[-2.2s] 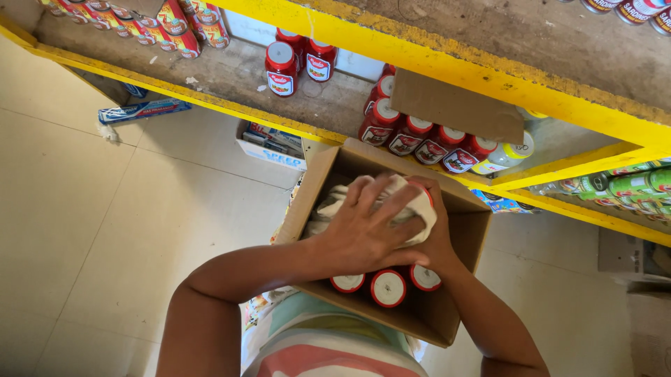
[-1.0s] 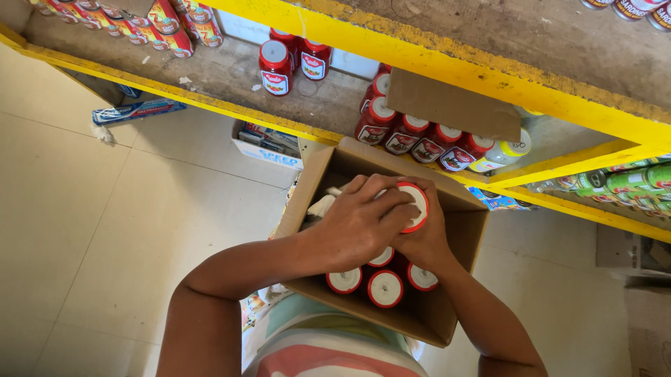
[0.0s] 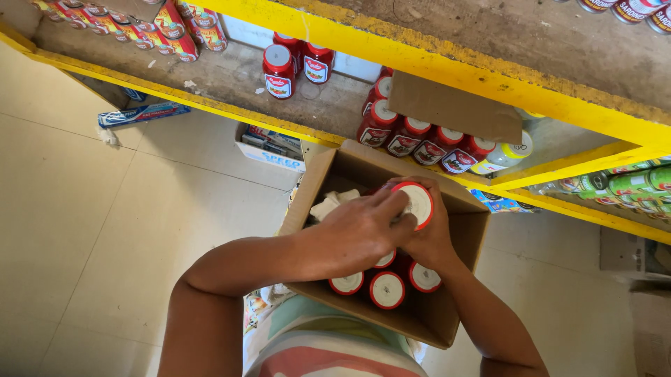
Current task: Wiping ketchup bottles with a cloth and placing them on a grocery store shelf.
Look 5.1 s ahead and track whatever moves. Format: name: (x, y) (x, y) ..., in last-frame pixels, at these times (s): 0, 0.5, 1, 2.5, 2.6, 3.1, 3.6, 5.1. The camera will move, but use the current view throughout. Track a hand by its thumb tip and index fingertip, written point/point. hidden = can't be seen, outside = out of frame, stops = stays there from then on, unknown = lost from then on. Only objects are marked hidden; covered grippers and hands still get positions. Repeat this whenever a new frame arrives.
off-white wiping cloth: (338, 205) (330, 202) (335, 209) (339, 202) (341, 203) (339, 208) (334, 208) (357, 200)
left hand: (408, 222)/(412, 215) (404, 193)/(400, 199) (417, 210)/(417, 211) (392, 232)/(396, 224) (381, 227)/(394, 212) (400, 238)/(398, 228) (389, 234)/(389, 210) (375, 221)/(393, 202)

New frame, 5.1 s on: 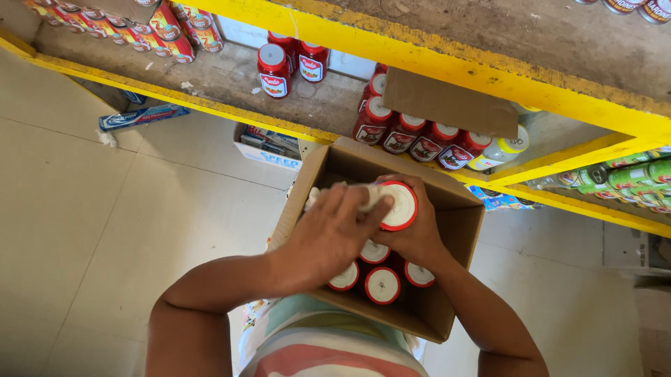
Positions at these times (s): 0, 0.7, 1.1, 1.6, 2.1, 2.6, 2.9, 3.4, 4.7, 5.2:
red ketchup jar with white-topped lid: (394, 207) (395, 207) (394, 198) (406, 189) (398, 222) (396, 211) (399, 195) (398, 221) (439, 202) (453, 200)
off-white wiping cloth: (351, 197) (345, 203) (333, 231) (354, 209) (360, 229) (367, 232) (385, 219) (366, 238) (379, 225) (378, 227)
left hand: (370, 218)/(387, 199) (409, 234)/(412, 155) (379, 153)/(385, 124) (411, 200)/(383, 153) (399, 217)/(403, 129) (405, 215)/(401, 128) (420, 207)/(390, 129) (405, 229)/(417, 138) (400, 163)/(408, 163) (411, 182)/(414, 202)
right hand: (365, 230)/(388, 180) (368, 232)/(397, 171) (373, 251)/(385, 195) (381, 232)/(410, 182) (405, 268)/(385, 218) (389, 268)/(382, 208) (381, 230)/(420, 190) (399, 271)/(381, 228) (407, 229)/(432, 205) (408, 223)/(454, 185)

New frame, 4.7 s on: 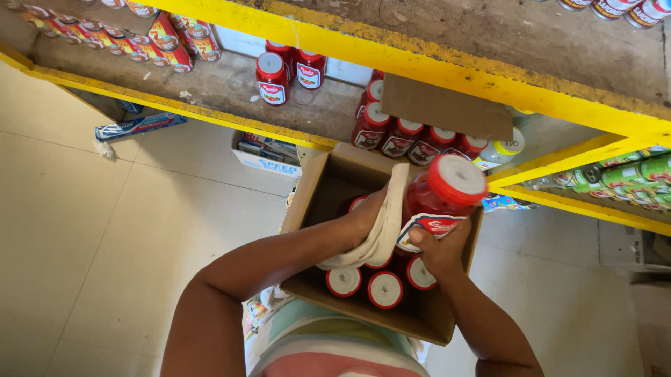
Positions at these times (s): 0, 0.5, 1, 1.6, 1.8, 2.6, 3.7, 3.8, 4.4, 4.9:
red ketchup jar with white-topped lid: (438, 204) (452, 203) (462, 198) (447, 229) (449, 231) (443, 220) (448, 244) (448, 242) (476, 224) (519, 238)
off-white wiping cloth: (380, 228) (379, 230) (384, 232) (385, 235) (385, 237) (400, 229) (387, 234) (386, 234) (372, 225) (423, 208)
left hand: (399, 166)/(407, 166) (410, 184)/(413, 204) (413, 196)/(414, 213) (412, 191)/(424, 226) (425, 187)/(433, 212) (405, 207)/(425, 188) (410, 195)/(412, 215) (412, 194)/(422, 212) (346, 266)/(374, 219) (383, 232)/(419, 207)
right hand: (408, 231)/(432, 207) (409, 226)/(453, 187) (416, 219)/(466, 185) (454, 280)/(460, 194) (461, 273)/(460, 204) (426, 245)/(447, 198) (420, 269)/(462, 221) (418, 264)/(461, 218) (473, 235)/(517, 203) (518, 260)/(569, 224)

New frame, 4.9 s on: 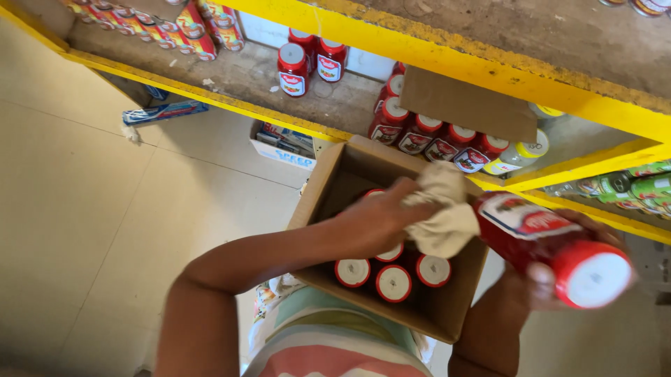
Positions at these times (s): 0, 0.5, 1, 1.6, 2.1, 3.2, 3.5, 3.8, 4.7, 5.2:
red ketchup jar with white-topped lid: (545, 246) (455, 240) (391, 271) (335, 151) (328, 87) (333, 85) (335, 84) (339, 82) (330, 78) (330, 78)
off-white wiping cloth: (442, 209) (431, 215) (421, 219) (421, 219) (421, 219) (421, 219) (421, 219) (421, 219) (419, 222) (424, 206)
left hand: (401, 230)/(440, 207) (411, 261)/(465, 226) (403, 280)/(419, 259) (308, 172)/(316, 128) (323, 104)/(322, 64) (345, 82)/(337, 67) (349, 81)/(338, 65) (358, 77)/(346, 61) (425, 171)/(439, 138) (433, 212)/(429, 189)
right hand: (543, 269)/(601, 235) (434, 268)/(444, 215) (398, 304)/(373, 270) (445, 213)/(438, 157) (412, 196)/(431, 158) (414, 186)/(430, 151) (421, 181)/(440, 153) (428, 185)/(446, 159) (429, 237)/(426, 232) (461, 207)/(461, 192)

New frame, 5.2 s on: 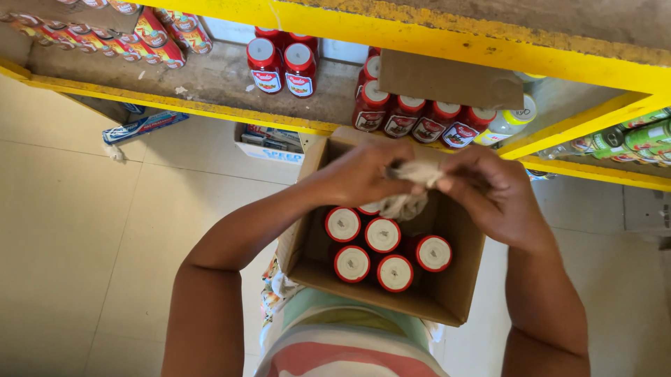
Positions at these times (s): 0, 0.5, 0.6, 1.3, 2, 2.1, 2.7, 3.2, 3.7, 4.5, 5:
off-white wiping cloth: (407, 188) (355, 156) (371, 172) (340, 178) (345, 181) (342, 179) (332, 185) (328, 186) stops
left hand: (414, 193)/(408, 171) (371, 161)/(360, 154) (372, 168)/(379, 159) (361, 200)/(375, 182) (363, 202)/(373, 183) (355, 204)/(367, 178) (370, 207)/(385, 190) (360, 221)/(370, 200) (357, 224)/(361, 209) (374, 210)/(370, 188) (370, 211)/(360, 200)
right hand: (443, 185)/(442, 169) (383, 218)/(378, 184) (370, 223)/(371, 183) (374, 223)/(368, 178) (377, 213)/(369, 181) (375, 213)/(368, 183) (379, 221)/(368, 184) (377, 215)/(366, 183) stops

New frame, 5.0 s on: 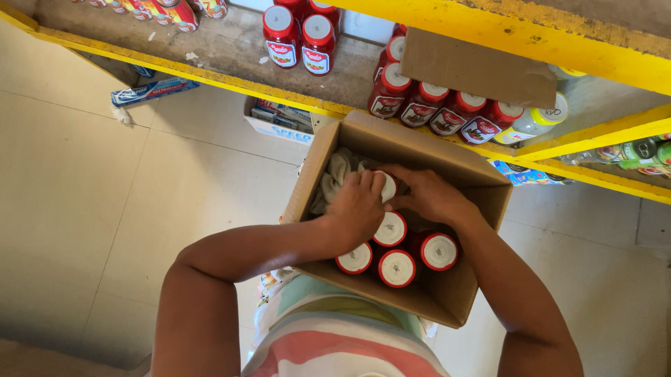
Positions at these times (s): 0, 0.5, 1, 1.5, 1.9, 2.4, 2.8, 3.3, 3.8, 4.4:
left hand: (382, 206)/(372, 194) (385, 210)/(370, 199) (379, 215)/(371, 205) (369, 217)/(367, 205) (369, 205)/(372, 187) (368, 204)/(370, 187) (387, 206)/(390, 185) (392, 206)/(390, 182) (373, 217)/(376, 200) (370, 206)/(382, 193)

